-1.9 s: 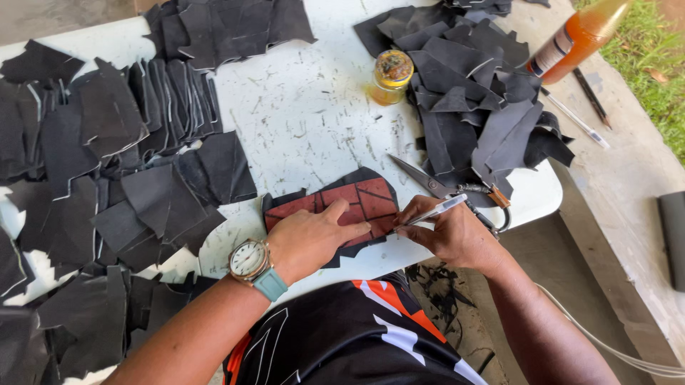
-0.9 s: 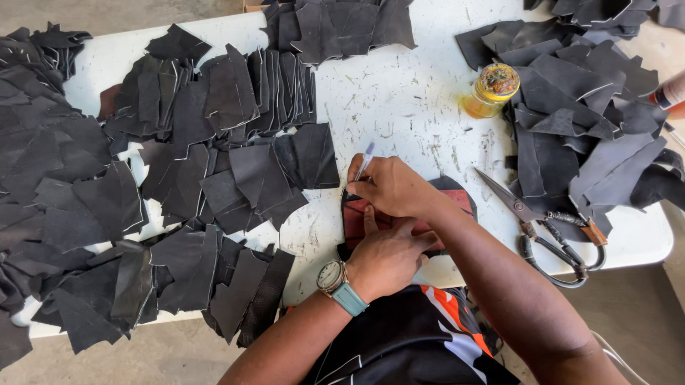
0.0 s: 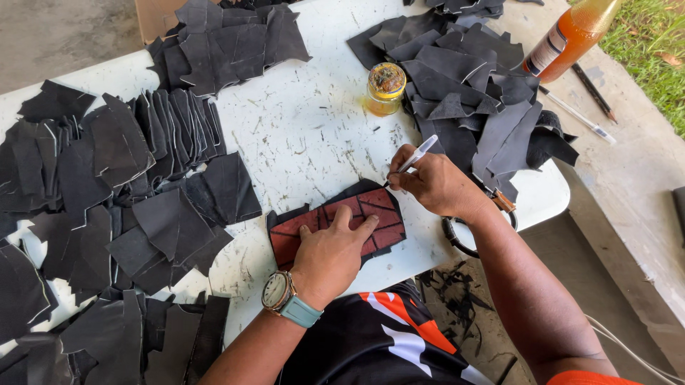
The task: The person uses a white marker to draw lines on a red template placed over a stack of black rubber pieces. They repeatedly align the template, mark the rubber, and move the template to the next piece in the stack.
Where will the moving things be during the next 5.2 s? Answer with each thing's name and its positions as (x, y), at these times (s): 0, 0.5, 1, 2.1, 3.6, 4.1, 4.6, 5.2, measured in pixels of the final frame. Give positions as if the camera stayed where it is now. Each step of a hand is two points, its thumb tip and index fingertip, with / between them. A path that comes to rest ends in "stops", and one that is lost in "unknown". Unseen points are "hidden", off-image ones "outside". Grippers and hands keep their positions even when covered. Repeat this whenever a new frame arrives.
red patterned template: (337, 228) (332, 226) (335, 232) (332, 231) (302, 189) (247, 175) (275, 142) (275, 142)
white marker pen: (413, 159) (424, 187) (252, 200) (396, 130) (379, 181) (379, 185) (378, 187) (416, 120)
black patchwork sheet: (345, 194) (345, 194) (345, 194) (345, 194) (345, 194) (345, 194) (342, 233) (327, 201)
left hand: (352, 248)/(371, 218) (353, 246)/(367, 214) (361, 262)/(359, 257) (314, 237)/(310, 203) (273, 210)/(251, 197) (232, 200)/(203, 181) (294, 265)/(260, 258) (238, 214)/(254, 200)
right hand: (395, 178)/(396, 175) (403, 201)/(405, 193) (249, 222)/(254, 215) (381, 158)/(376, 157) (382, 224)/(380, 173) (388, 222)/(380, 173) (389, 224)/(378, 181) (394, 149)/(387, 149)

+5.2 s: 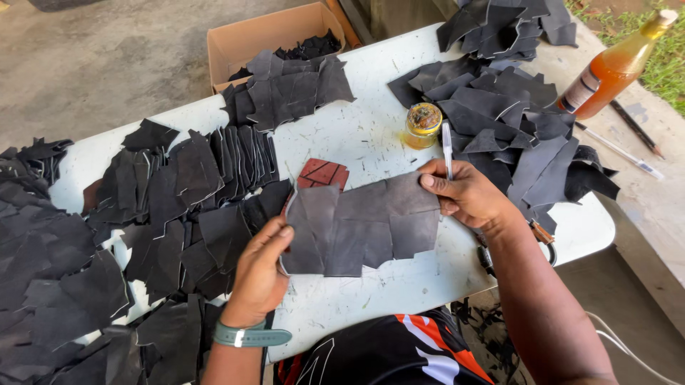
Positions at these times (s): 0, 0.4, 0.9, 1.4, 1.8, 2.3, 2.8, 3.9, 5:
red patterned template: (322, 175) (322, 175) (322, 175) (322, 175) (322, 175) (372, 248) (352, 192) (361, 178) (361, 178)
white marker pen: (447, 153) (452, 134) (477, 133) (530, 154) (451, 187) (384, 189) (356, 157) (369, 154) (369, 154)
black patchwork sheet: (362, 225) (362, 209) (369, 206) (379, 168) (304, 100) stops
left hand: (285, 234)/(299, 222) (219, 213)/(296, 200) (203, 216)/(291, 191) (299, 181)/(298, 160) (271, 127)/(236, 100) (368, 289)/(382, 268) (345, 214)/(363, 201) (157, 175)/(164, 174) (333, 210)/(374, 212)
right hand: (426, 179)/(421, 180) (429, 157)/(422, 160) (444, 159)/(437, 159) (490, 164)/(477, 156) (424, 210)/(419, 199) (401, 203)/(388, 185) (372, 157)/(366, 157) (244, 221)/(213, 175) (394, 218)/(372, 203)

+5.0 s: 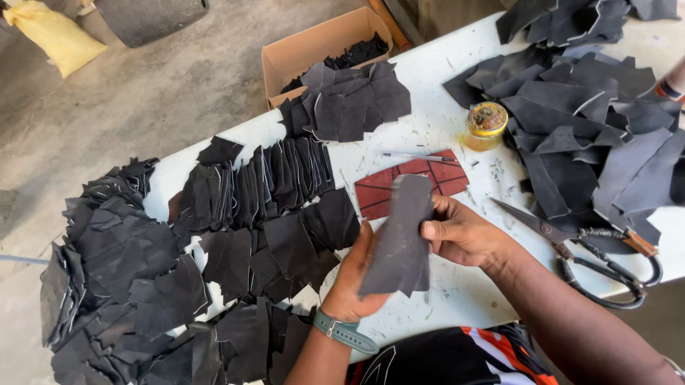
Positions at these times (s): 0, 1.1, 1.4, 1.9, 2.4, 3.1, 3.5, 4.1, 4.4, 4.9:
red patterned template: (412, 176) (412, 176) (384, 186) (392, 191) (400, 170) (404, 198) (410, 216) (402, 259) stops
white marker pen: (417, 156) (417, 156) (401, 148) (401, 159) (435, 119) (492, 119) (478, 125) (562, 168) (558, 170) (549, 172)
narrow black rubber piece: (400, 237) (360, 261) (357, 264) (359, 256) (361, 276) stops
left hand: (367, 219)/(409, 220) (348, 260)/(348, 232) (345, 263)/(343, 239) (378, 300)/(377, 270) (328, 256)/(327, 243) (339, 208)/(327, 167) (356, 222)/(352, 192) (362, 257)/(361, 238) stops
right hand: (430, 227)/(407, 210) (417, 165)/(399, 154) (407, 177)/(417, 147) (413, 184)/(421, 167) (426, 162)/(434, 151) (460, 176)/(459, 161) (459, 168)/(458, 156) (527, 158)/(525, 157) (520, 160)/(520, 159) (517, 159)/(514, 161)

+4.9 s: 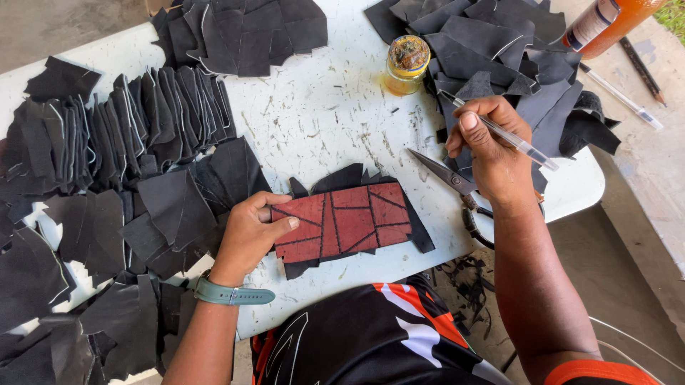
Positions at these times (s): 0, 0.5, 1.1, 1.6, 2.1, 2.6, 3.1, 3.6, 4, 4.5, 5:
white marker pen: (500, 130) (449, 194) (365, 215) (360, 217) (359, 218) (359, 218) (356, 218) (357, 222) stops
narrow black rubber piece: (300, 266) (300, 266) (296, 270) (278, 237) (281, 235) (276, 229) (279, 229) (271, 232) (276, 229) stops
left hand: (295, 222)/(292, 201) (297, 223)/(295, 200) (273, 233)/(264, 224) (248, 224)/(244, 208) (272, 231)/(274, 221) (267, 227)/(266, 216) (268, 233)/(268, 218) (247, 236)/(249, 224) (263, 229)/(264, 218) (265, 233)/(266, 219) (259, 239)/(259, 227)
right hand: (469, 114)/(464, 117) (399, 181)/(404, 159) (343, 244)/(337, 206) (340, 246)/(333, 206) (338, 245)/(329, 205) (339, 245)/(331, 204) (339, 244)/(328, 209) stops

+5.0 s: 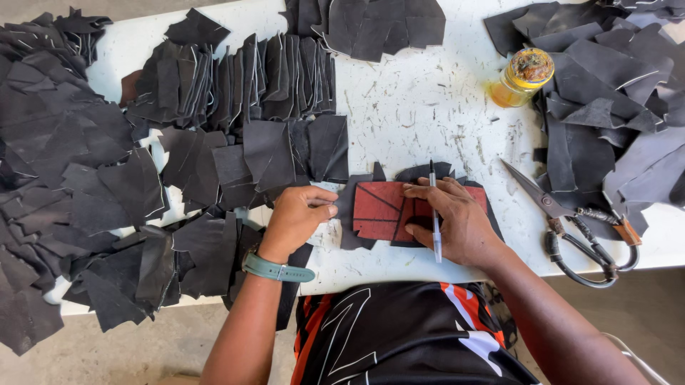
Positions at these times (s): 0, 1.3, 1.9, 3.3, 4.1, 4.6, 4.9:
white marker pen: (435, 212) (432, 209) (435, 212) (409, 214) (477, 204) (491, 204) (492, 204)
narrow black rubber piece: (348, 206) (345, 204) (352, 208) (354, 243) stops
left hand: (332, 207)/(334, 196) (334, 206)/(333, 195) (343, 213)/(343, 199) (347, 228)/(353, 201) (342, 233)/(356, 205) (344, 232)/(356, 204) (346, 232)/(354, 199)
right hand: (410, 230)/(407, 192) (409, 229)/(406, 191) (410, 231)/(409, 193) (400, 216)/(400, 191) (465, 251)/(442, 177) (473, 251)/(458, 190) (476, 252)/(457, 189)

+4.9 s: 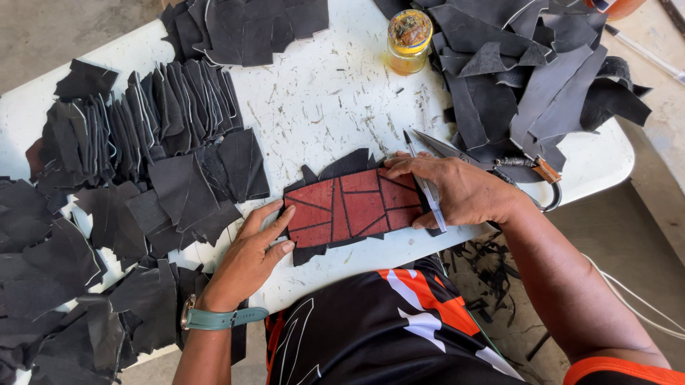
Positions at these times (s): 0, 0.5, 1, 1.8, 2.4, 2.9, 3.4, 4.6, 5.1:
red patterned template: (352, 206) (351, 205) (366, 198) (359, 210) (355, 212) (367, 168) (398, 104) stops
white marker pen: (425, 182) (425, 182) (348, 220) (350, 218) (346, 223) (374, 155) (386, 162) (345, 174) (342, 175)
narrow black rubber piece: (307, 253) (307, 253) (307, 253) (307, 253) (297, 222) (309, 223) (318, 215) (323, 232) (322, 229)
wide black rubber piece: (352, 163) (352, 163) (352, 163) (352, 163) (352, 163) (352, 163) (368, 200) (385, 220) (385, 220)
left hand: (293, 244)/(295, 209) (297, 246)/(293, 212) (306, 241)/(301, 208) (287, 232)/(283, 208) (293, 242)/(295, 217) (289, 241)/(281, 206) (317, 190)/(305, 171) (335, 199)/(334, 196) (331, 196)/(327, 171)
right hand: (421, 234)/(388, 175) (420, 230)/(390, 174) (323, 240)/(318, 205) (339, 239)/(322, 207) (336, 242)/(319, 212) (367, 199)/(351, 147) (366, 184)/(364, 154) (349, 200)/(342, 180) (346, 197)/(341, 179)

